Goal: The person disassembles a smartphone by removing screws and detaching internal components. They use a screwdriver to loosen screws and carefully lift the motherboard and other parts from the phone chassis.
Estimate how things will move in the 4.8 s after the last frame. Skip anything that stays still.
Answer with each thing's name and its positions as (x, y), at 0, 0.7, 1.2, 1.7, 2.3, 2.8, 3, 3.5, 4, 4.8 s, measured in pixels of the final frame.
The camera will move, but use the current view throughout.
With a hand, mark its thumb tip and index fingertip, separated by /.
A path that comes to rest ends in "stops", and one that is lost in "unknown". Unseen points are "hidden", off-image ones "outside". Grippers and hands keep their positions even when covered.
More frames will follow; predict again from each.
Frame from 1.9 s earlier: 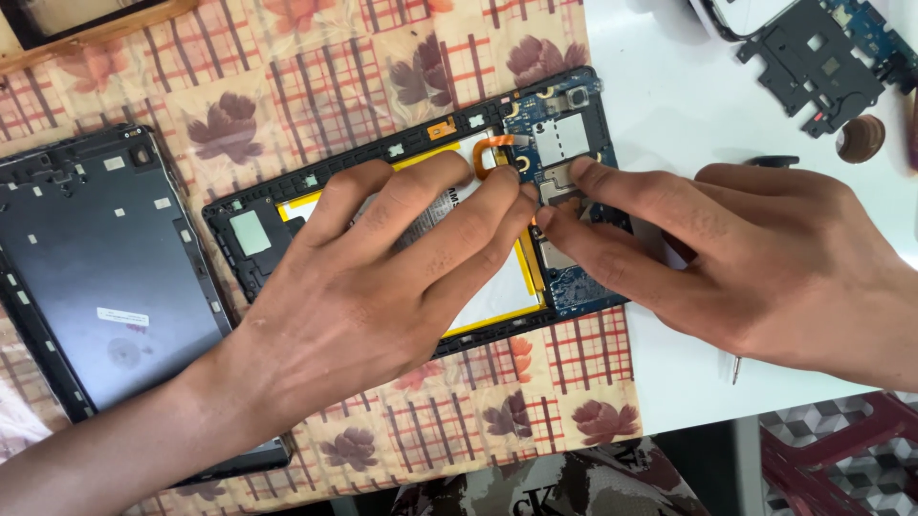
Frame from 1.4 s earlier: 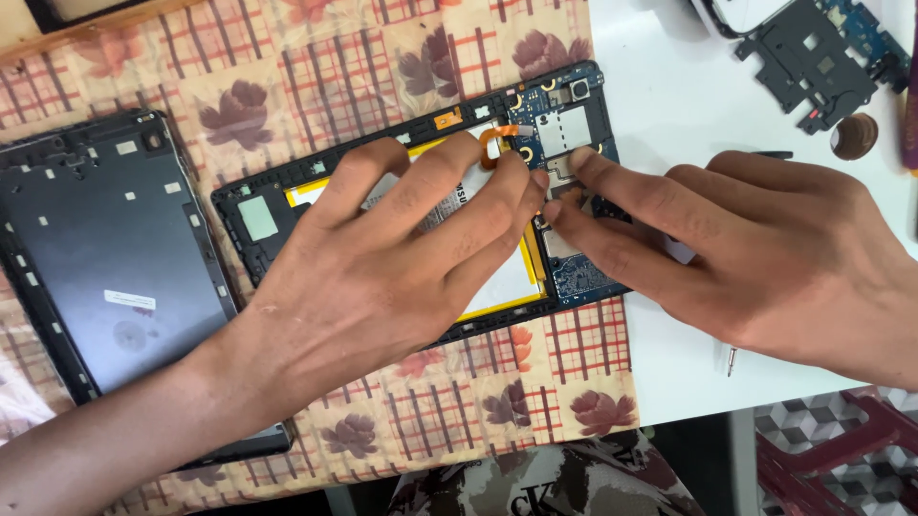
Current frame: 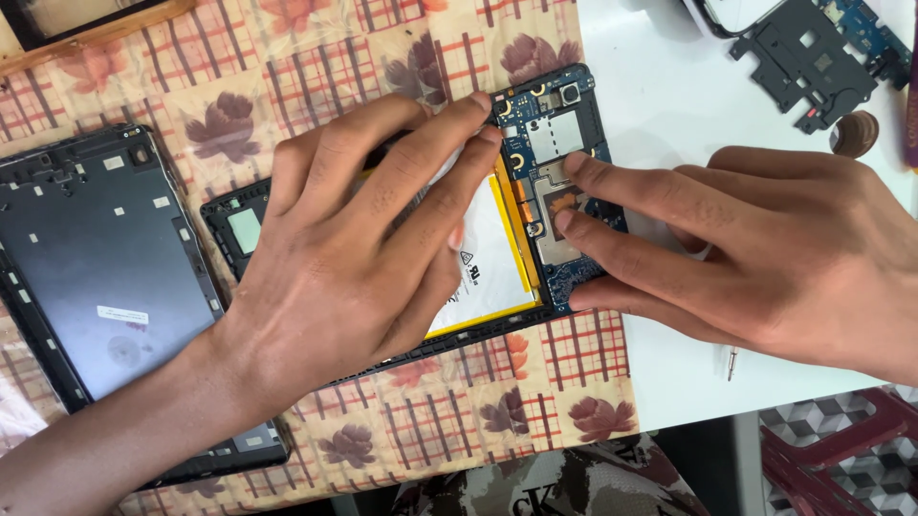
left hand: (449, 227)/(478, 136) (468, 236)/(485, 138) (471, 234)/(484, 135) (451, 208)/(480, 142) (483, 229)/(486, 136) (481, 234)/(484, 139) (479, 231)/(486, 139) (487, 240)/(486, 141) (461, 204)/(500, 124) (461, 200)/(496, 127)
right hand: (599, 320)/(591, 233) (598, 321)/(585, 232) (593, 308)/(584, 230) (593, 312)/(580, 226) (573, 294)/(571, 181) (574, 287)/(565, 126) (577, 288)/(571, 133) (576, 286)/(565, 136) (577, 285)/(567, 136) (559, 280)/(548, 129)

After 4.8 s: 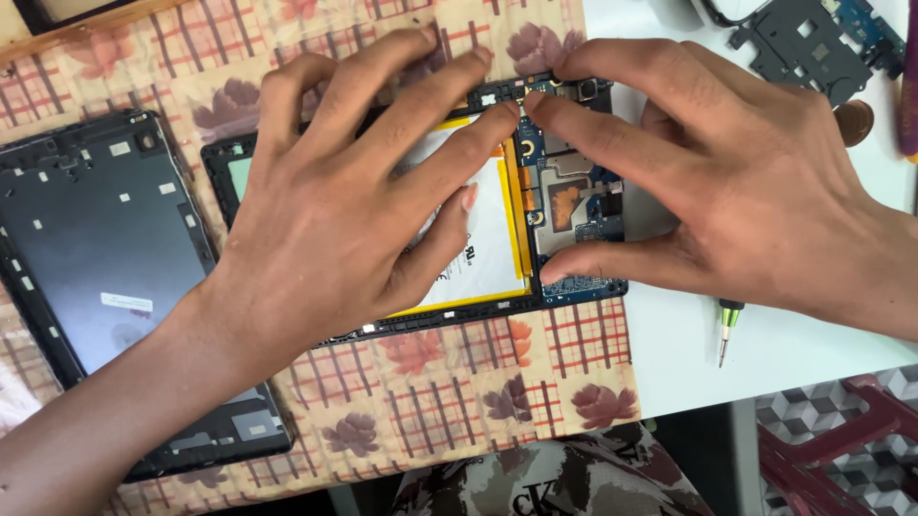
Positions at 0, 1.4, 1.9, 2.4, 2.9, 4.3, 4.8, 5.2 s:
left hand: (466, 190)/(502, 116) (484, 206)/(489, 132) (488, 194)/(514, 116) (484, 198)/(492, 103) (488, 206)/(501, 101) (472, 198)/(482, 139) (484, 216)/(480, 122) (492, 214)/(480, 120)
right hand: (562, 270)/(553, 119) (564, 259)/(557, 127) (555, 250)/(565, 115) (559, 242)/(555, 119) (543, 239)/(541, 108) (566, 222)/(561, 112) (564, 216)/(561, 113) (565, 209)/(559, 123)

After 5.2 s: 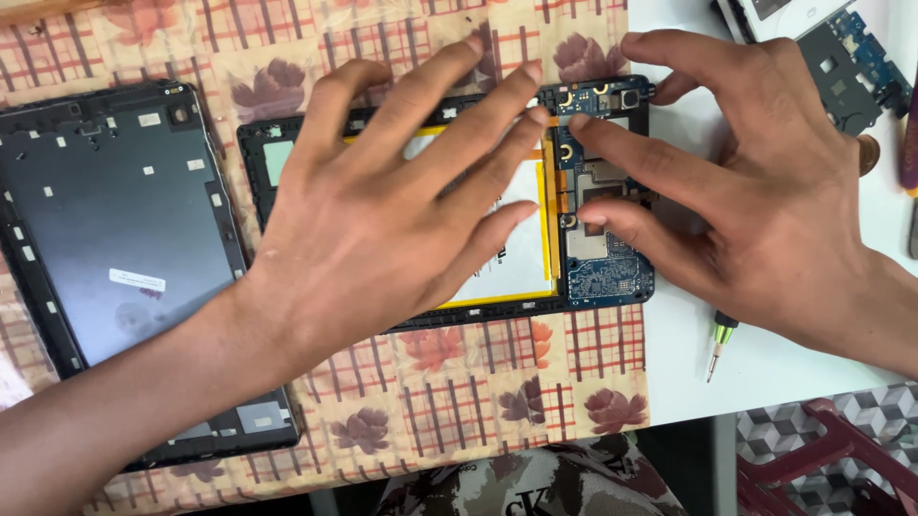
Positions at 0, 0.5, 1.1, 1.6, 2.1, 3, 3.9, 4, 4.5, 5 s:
left hand: (517, 218)/(515, 125) (520, 227)/(527, 126) (522, 232)/(529, 139) (524, 228)/(533, 130) (529, 232)/(543, 127) (524, 215)/(526, 121) (513, 228)/(520, 131) (515, 227)/(522, 129) (502, 217)/(517, 129) (520, 227)/(509, 134)
right hand: (586, 218)/(591, 134) (588, 220)/(591, 128) (592, 222)/(591, 127) (589, 235)/(597, 121) (582, 247)/(593, 123) (584, 241)/(588, 132) (586, 230)/(587, 124) (589, 229)/(589, 122) (587, 214)/(590, 115) (594, 206)/(596, 126)

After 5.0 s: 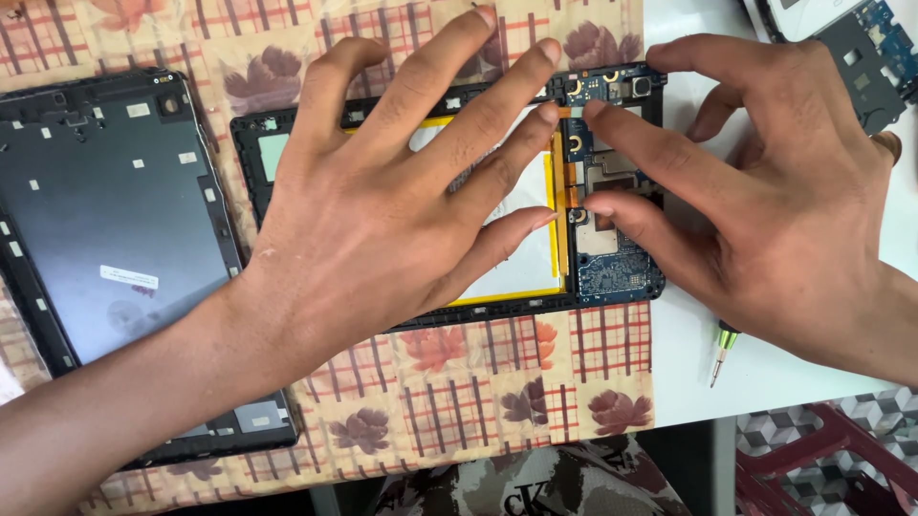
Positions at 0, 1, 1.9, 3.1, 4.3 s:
green and black screwdriver: (746, 272) (746, 272) (746, 272) (746, 272) (875, 8)
left hand: (524, 223)/(514, 127) (537, 216)/(528, 92) (532, 225)/(522, 122) (526, 195)/(531, 97) (507, 186)/(529, 100)
right hand: (601, 202)/(605, 120) (598, 204)/(597, 113) (602, 202)/(602, 106) (787, 133)/(837, 44) (813, 100)/(848, 1)

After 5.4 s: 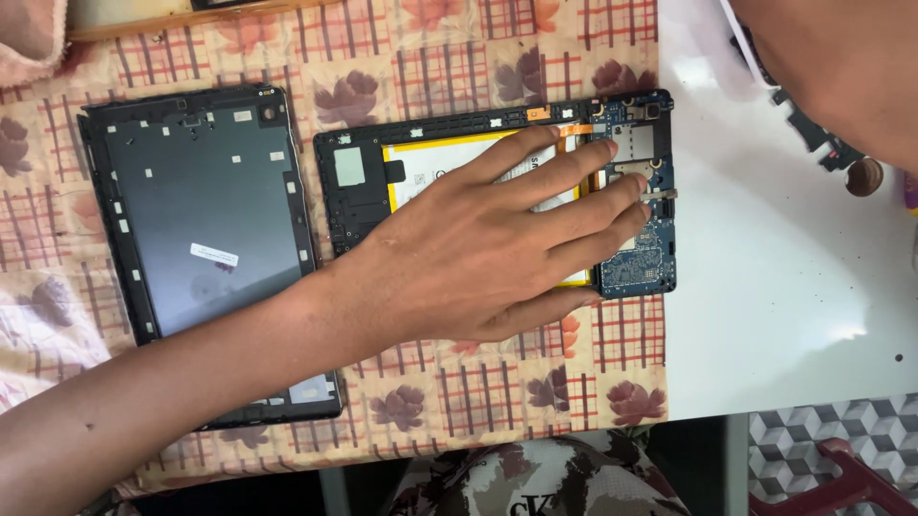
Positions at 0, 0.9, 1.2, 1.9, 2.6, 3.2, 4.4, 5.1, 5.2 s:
green and black screwdriver: hidden hidden hidden hidden (819, 128) (797, 120) (796, 126) (828, 147) (823, 153)
tiny screw: hidden hidden hidden hidden hidden hidden (672, 179) (712, 205) (713, 214)
left hand: (595, 305)/(627, 212) (589, 307)/(619, 227) (590, 307)/(621, 224) (586, 304)/(625, 222) (580, 294)/(630, 212) (576, 299)/(622, 221) (575, 303)/(622, 221) (564, 306)/(606, 233) (576, 291)/(618, 261)
right hand: (735, 92)/(756, 26) (735, 78)/(754, 28) (739, 79)/(757, 36) (755, 94)/(768, 68) (772, 118)/(777, 102) (788, 132)/(789, 132) (791, 146)/(777, 139) (840, 102)/(817, 93) (850, 94)/(835, 95)

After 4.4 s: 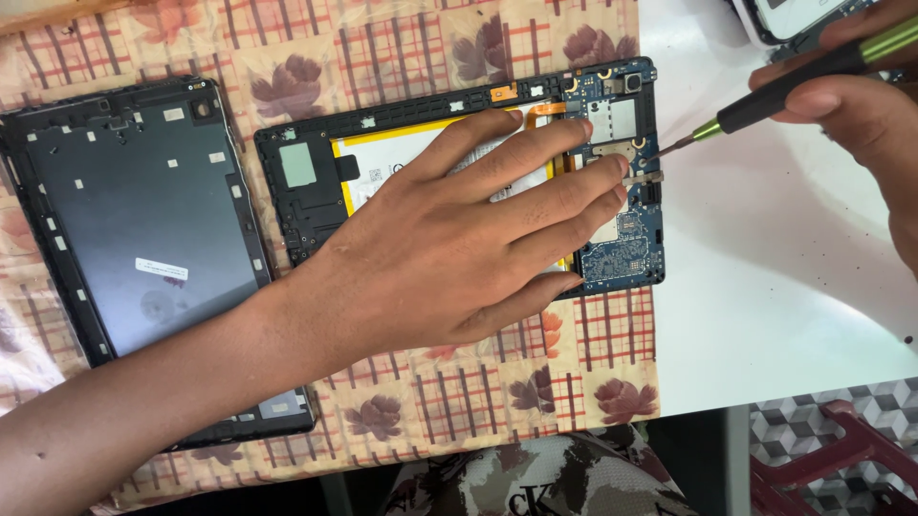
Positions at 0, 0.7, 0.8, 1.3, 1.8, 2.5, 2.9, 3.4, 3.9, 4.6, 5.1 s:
blue motherboard: (615, 176) (615, 176) (615, 176) (615, 176) (616, 176) (615, 176) (608, 182) (582, 192) (616, 178) stops
green and black screwdriver: (796, 87) (831, 109) (825, 116) (734, 155) (688, 173) stops
tiny screw: (658, 155) (706, 179) (707, 189) (700, 228) (689, 281) stops
left hand: (559, 294)/(606, 205) (548, 297)/(589, 218) (560, 281)/(603, 247) (562, 343)/(629, 286) (570, 278)/(598, 176) (567, 263)/(561, 205) (564, 359)/(658, 137) (560, 330)/(612, 140) (586, 313)/(614, 177) (573, 320)/(587, 195) (578, 313)/(584, 197)
right hand: (791, 110)/(776, 102) (844, 57)/(819, 49) (855, 48)/(839, 50) (698, 145)/(718, 94) (684, 209)/(692, 120) (673, 194)/(666, 129) (663, 217)/(633, 123) (714, 181)/(681, 167) (720, 178)/(682, 159) (695, 190)/(669, 166) (714, 197)/(661, 169)

